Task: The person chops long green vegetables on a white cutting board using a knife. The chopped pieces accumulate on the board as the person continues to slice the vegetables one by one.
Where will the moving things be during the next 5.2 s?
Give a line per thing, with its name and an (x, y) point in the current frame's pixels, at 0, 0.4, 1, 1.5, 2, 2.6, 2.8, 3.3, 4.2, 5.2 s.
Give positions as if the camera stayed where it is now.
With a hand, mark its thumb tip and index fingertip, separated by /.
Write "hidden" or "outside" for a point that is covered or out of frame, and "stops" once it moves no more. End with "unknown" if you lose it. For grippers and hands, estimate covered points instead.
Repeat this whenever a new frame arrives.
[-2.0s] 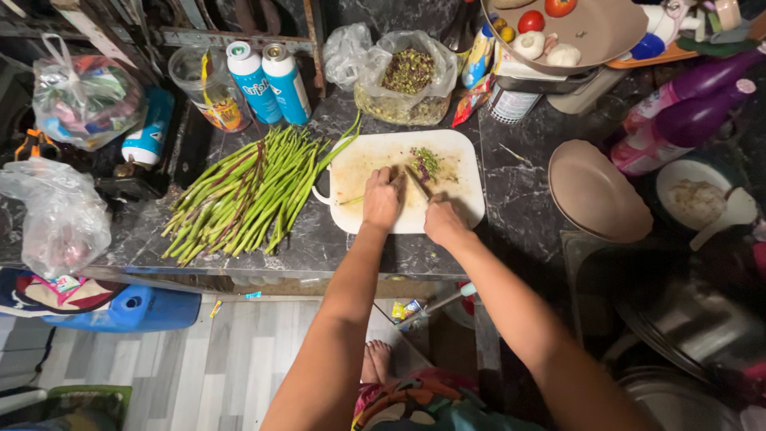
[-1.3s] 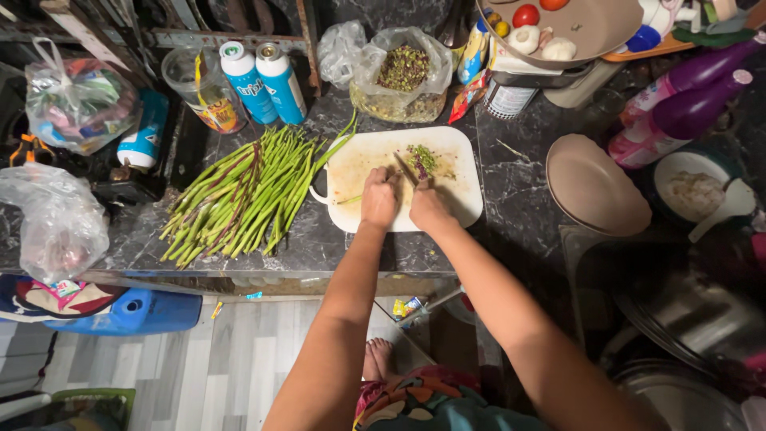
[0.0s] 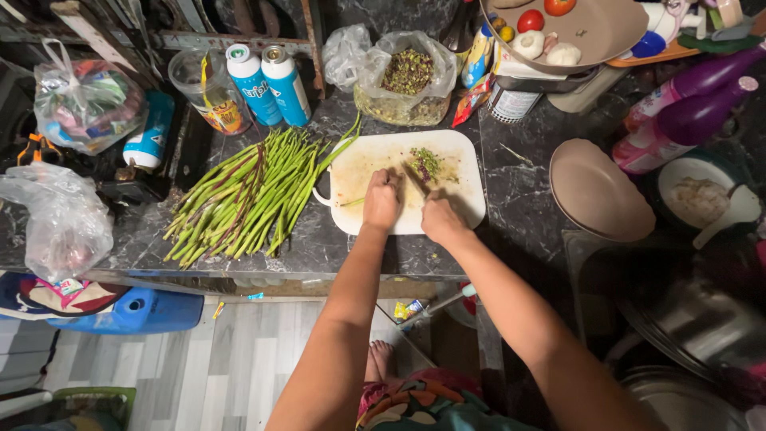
right hand: (428, 213)/(438, 197) (416, 203)/(425, 193) (420, 214)/(429, 204) (421, 213)/(427, 201) (424, 213)/(429, 198) (436, 207)/(446, 197) (436, 206)/(443, 198) (427, 209)/(436, 196) stops

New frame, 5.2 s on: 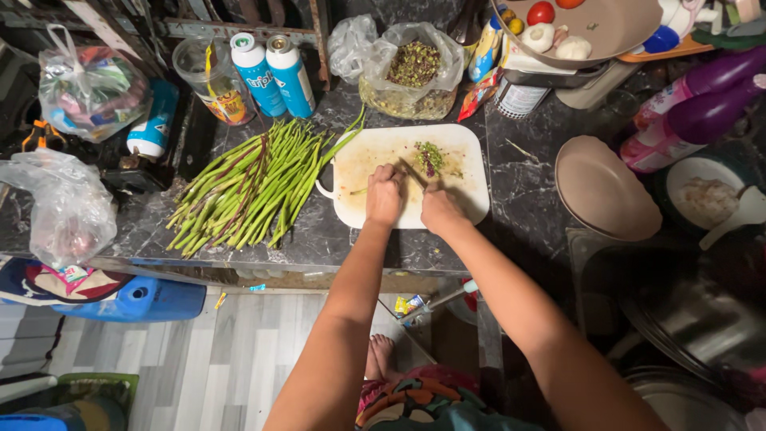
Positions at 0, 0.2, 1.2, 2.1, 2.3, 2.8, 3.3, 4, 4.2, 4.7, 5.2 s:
right hand: (431, 207)/(435, 191) (429, 201)/(433, 187) (425, 200)/(429, 187) (430, 210)/(436, 197) (436, 209)/(437, 196) (444, 209)/(452, 192) (434, 212)/(437, 197) (430, 206)/(435, 189) (444, 214)/(449, 194) (428, 214)/(435, 198) (440, 211)/(441, 199)

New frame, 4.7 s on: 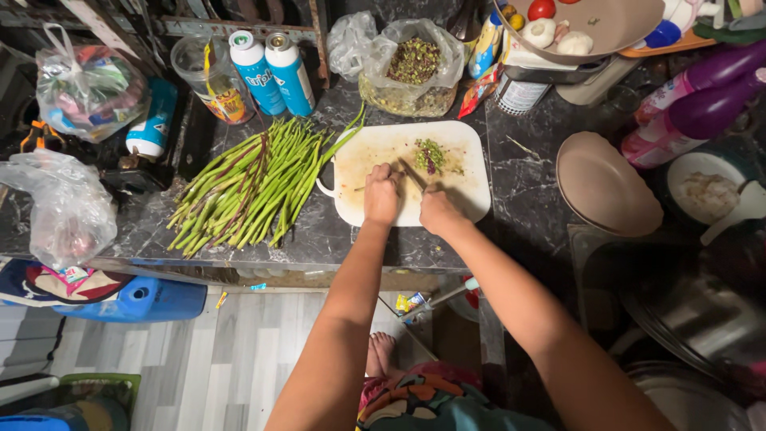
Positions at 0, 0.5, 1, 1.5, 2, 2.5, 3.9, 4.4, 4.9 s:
right hand: (428, 210)/(435, 194) (440, 207)/(440, 195) (421, 208)/(430, 200) (419, 201)/(424, 190) (423, 209)/(429, 194) (419, 202)/(425, 186) (431, 208)/(440, 199) (446, 207)/(448, 194) (431, 205)/(437, 189)

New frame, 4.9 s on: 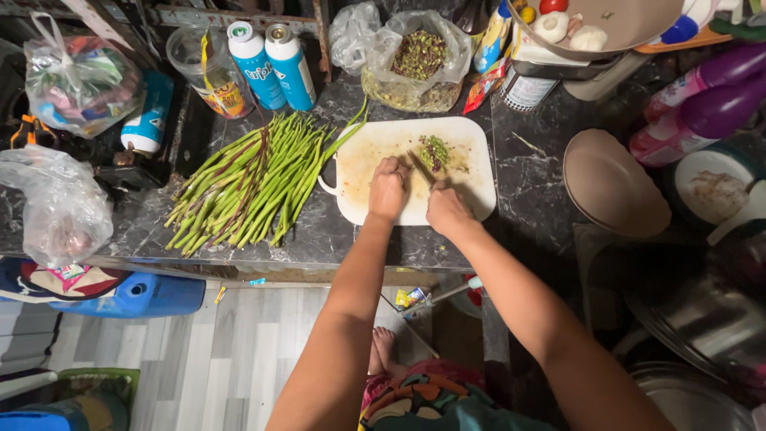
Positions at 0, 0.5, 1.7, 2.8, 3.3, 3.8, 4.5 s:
kitchen knife: (421, 169) (416, 162) (413, 160) (412, 164) (418, 174) (406, 158) (414, 176)
right hand: (435, 203)/(442, 187) (432, 197)/(439, 176) (425, 191)/(430, 183) (426, 197)/(430, 187) (428, 207)/(437, 193) (415, 190)/(423, 178) (424, 210)/(431, 200)

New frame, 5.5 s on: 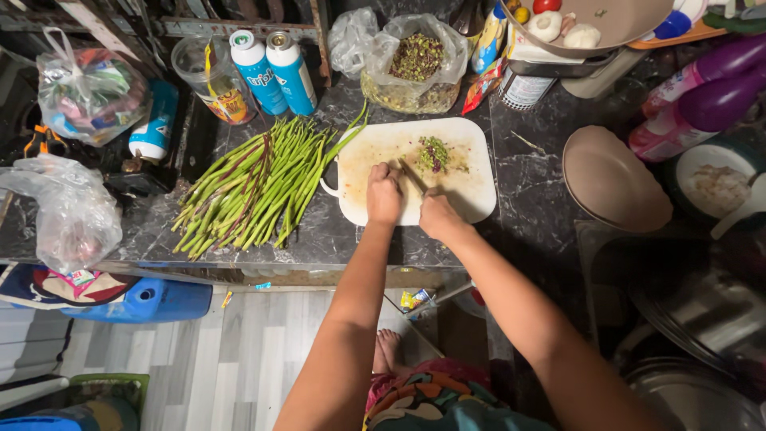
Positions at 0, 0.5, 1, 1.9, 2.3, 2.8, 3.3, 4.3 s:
kitchen knife: (414, 177) (408, 172) (410, 177) (411, 176) (402, 170) (423, 162) (432, 166) (418, 159)
left hand: (397, 180)/(400, 172) (396, 180)/(397, 171) (392, 181)/(397, 169) (391, 182)/(397, 171) (390, 184)/(395, 173) (395, 182)/(399, 173) (409, 168)/(413, 161) (406, 172)/(411, 162)
right hand: (424, 212)/(431, 201) (425, 205)/(428, 194) (424, 211)/(430, 196) (423, 209)/(433, 193) (418, 204)/(423, 190) (439, 196)/(444, 185) (438, 193)/(448, 184) (424, 185)/(433, 186)

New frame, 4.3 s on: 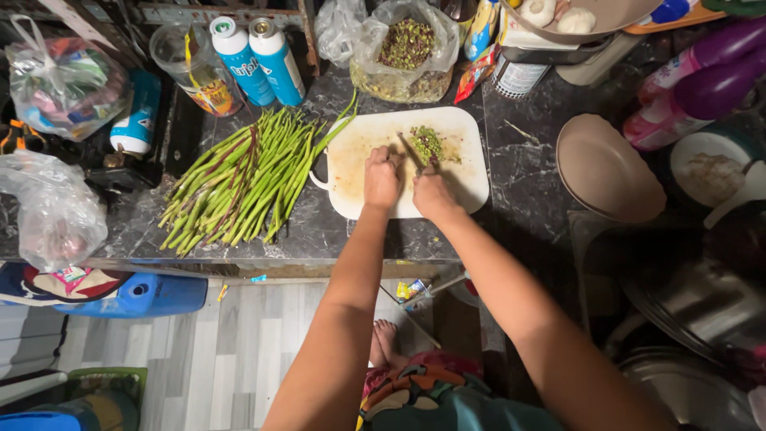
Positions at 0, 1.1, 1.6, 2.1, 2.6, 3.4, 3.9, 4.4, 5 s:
kitchen knife: (410, 152) (412, 159) (415, 164) (407, 154) (413, 167) (418, 168) (401, 158) (416, 171) (413, 160)
right hand: (416, 179)/(426, 180) (417, 188)/(424, 191) (420, 191)/(428, 197) (411, 179)/(421, 179) (420, 193)/(430, 194) (425, 196)/(434, 198) (418, 192)/(423, 186) (429, 201)/(437, 199) (421, 192)/(428, 189)

